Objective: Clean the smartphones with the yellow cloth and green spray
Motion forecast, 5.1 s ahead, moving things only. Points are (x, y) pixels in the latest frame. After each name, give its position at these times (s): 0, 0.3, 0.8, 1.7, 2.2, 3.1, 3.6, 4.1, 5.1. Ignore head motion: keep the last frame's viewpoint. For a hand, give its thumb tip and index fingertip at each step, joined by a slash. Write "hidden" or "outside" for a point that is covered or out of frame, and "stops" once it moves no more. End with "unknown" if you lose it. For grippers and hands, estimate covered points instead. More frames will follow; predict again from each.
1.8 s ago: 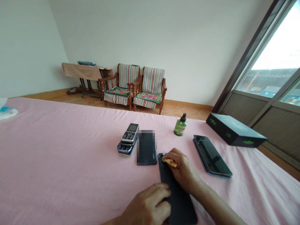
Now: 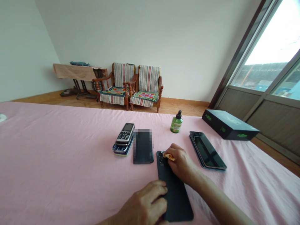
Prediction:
yellow cloth: (169, 157) (168, 156) (165, 156) (165, 163) (169, 167) (171, 165) (165, 159) (174, 155) (166, 178)
right hand: (171, 159)/(164, 161) (168, 156)/(160, 157) (170, 158)/(157, 156) (171, 163)/(157, 164) (170, 167)/(161, 171) (172, 166)/(164, 168) (167, 161)/(158, 161) (175, 157)/(169, 159) (164, 177)/(157, 184)

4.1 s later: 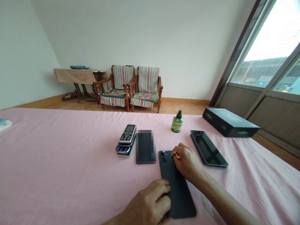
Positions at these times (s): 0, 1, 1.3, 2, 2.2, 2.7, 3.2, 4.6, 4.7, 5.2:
yellow cloth: (176, 154) (169, 177) (169, 156) (180, 159) (182, 160) (192, 218) (180, 160) (177, 203) (178, 209) outside
dark teal dual-camera smartphone: (176, 184) (176, 190) (177, 185) (178, 185) (178, 185) (176, 181) (178, 184) (175, 177) (175, 175) (176, 180)
left hand: (174, 222)/(172, 210) (174, 222)/(171, 213) (176, 224)/(171, 214) (177, 224)/(173, 213) (176, 221)/(173, 212) (173, 223)/(176, 209) (171, 219)/(173, 216) (161, 219)/(172, 196) (163, 219)/(174, 188) (165, 221)/(176, 188)
right hand: (176, 157)/(171, 159) (167, 176)/(160, 183) (167, 157)/(159, 156) (184, 160)/(175, 161) (184, 160)/(176, 163) (186, 214)/(173, 204) (179, 161)/(170, 157) (176, 201)/(163, 203) (176, 208)/(163, 209) outside

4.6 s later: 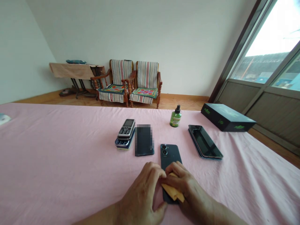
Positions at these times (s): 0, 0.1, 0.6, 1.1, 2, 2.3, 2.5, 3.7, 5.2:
yellow cloth: (173, 191) (174, 195) (179, 213) (183, 195) (187, 172) (196, 202) (179, 150) (192, 171) (190, 158)
dark teal dual-camera smartphone: (172, 167) (171, 166) (172, 170) (174, 173) (174, 174) (173, 173) (174, 174) (175, 173) (162, 178)
left hand: (158, 204)/(168, 184) (159, 204)/(170, 177) (161, 206)/(172, 177) (164, 205)/(172, 178) (165, 209)/(172, 179) (164, 207)/(171, 179) (164, 207)/(171, 179) (162, 204)/(170, 180) (162, 169)/(161, 169)
right hand: (172, 189)/(160, 190) (172, 195)/(159, 195) outside/(160, 211) unknown

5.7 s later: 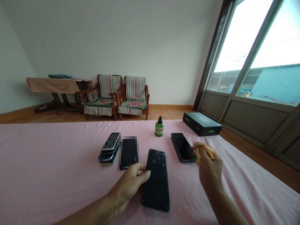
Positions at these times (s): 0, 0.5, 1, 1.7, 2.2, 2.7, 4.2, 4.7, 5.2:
yellow cloth: (204, 150) (210, 150) (203, 149) (199, 148) (196, 149) (195, 150) (177, 160) stops
dark teal dual-camera smartphone: (156, 179) (183, 143) (183, 143) (183, 144) (184, 146) stops
black smartphone with dark blue back: (129, 153) (129, 153) (129, 153) (129, 153) (129, 153) (130, 151) (148, 154) (151, 163) (148, 166)
left hand: (155, 169)/(151, 172) (180, 140)/(177, 139) unknown
right hand: (197, 146)/(194, 144) (203, 145)/(201, 144) (197, 146)/(194, 145) (194, 147)/(190, 145) (190, 148)/(188, 146) (188, 148)/(186, 148) (172, 159)/(169, 159) stops

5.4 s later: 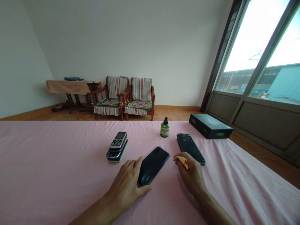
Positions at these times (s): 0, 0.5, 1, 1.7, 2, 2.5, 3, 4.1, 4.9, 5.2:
yellow cloth: (182, 161) (182, 162) (182, 161) (176, 159) (164, 142) (152, 141) (151, 147) (159, 148) (157, 153) (158, 169)
black smartphone with dark blue back: (153, 166) (153, 161) (146, 153) (147, 159) (144, 160) (143, 161) (143, 162) (143, 161) (146, 163) (146, 162)
left hand: (147, 187)/(146, 159) (147, 174)/(146, 169) (139, 154)/(132, 167) (144, 164)/(141, 173) (143, 168)/(144, 168) (142, 171)/(146, 167) (142, 171)/(146, 167) (144, 177)/(147, 168) (142, 183)/(145, 174) (142, 183)/(146, 177)
right hand: (177, 160)/(175, 160) (177, 160)/(174, 161) (178, 161)/(175, 161) (171, 157)/(167, 155) (158, 142)/(157, 143) (152, 142)/(148, 141) (154, 150)/(146, 146) (160, 152)/(153, 148) (160, 155)/(151, 152) (162, 171)/(149, 167)

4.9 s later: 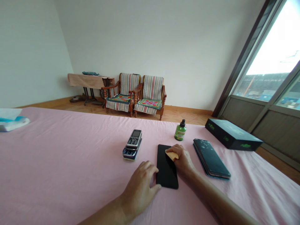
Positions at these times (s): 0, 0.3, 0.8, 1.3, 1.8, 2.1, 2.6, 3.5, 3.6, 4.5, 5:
yellow cloth: (172, 156) (175, 173) (178, 157) (176, 153) (184, 189) (171, 148) (167, 153) (169, 156) (165, 149) (165, 178) (177, 198)
left hand: (158, 186)/(162, 177) (159, 187)/(163, 181) (158, 186)/(162, 180) (159, 187)/(163, 181) (158, 186)/(163, 181) (157, 186)/(163, 180) (157, 187)/(163, 180) (152, 187)/(163, 180) (153, 187)/(163, 179) (146, 184)/(158, 173) (149, 180)/(164, 175)
right hand: (175, 158)/(166, 153) (180, 177)/(166, 170) (180, 161)/(170, 155) (178, 156)/(170, 151) (183, 187)/(171, 184) (173, 150)/(166, 147) (170, 154)/(161, 151) (173, 160)/(162, 154) (169, 152)/(160, 148) (168, 179)/(154, 173) (174, 195)/(162, 196)

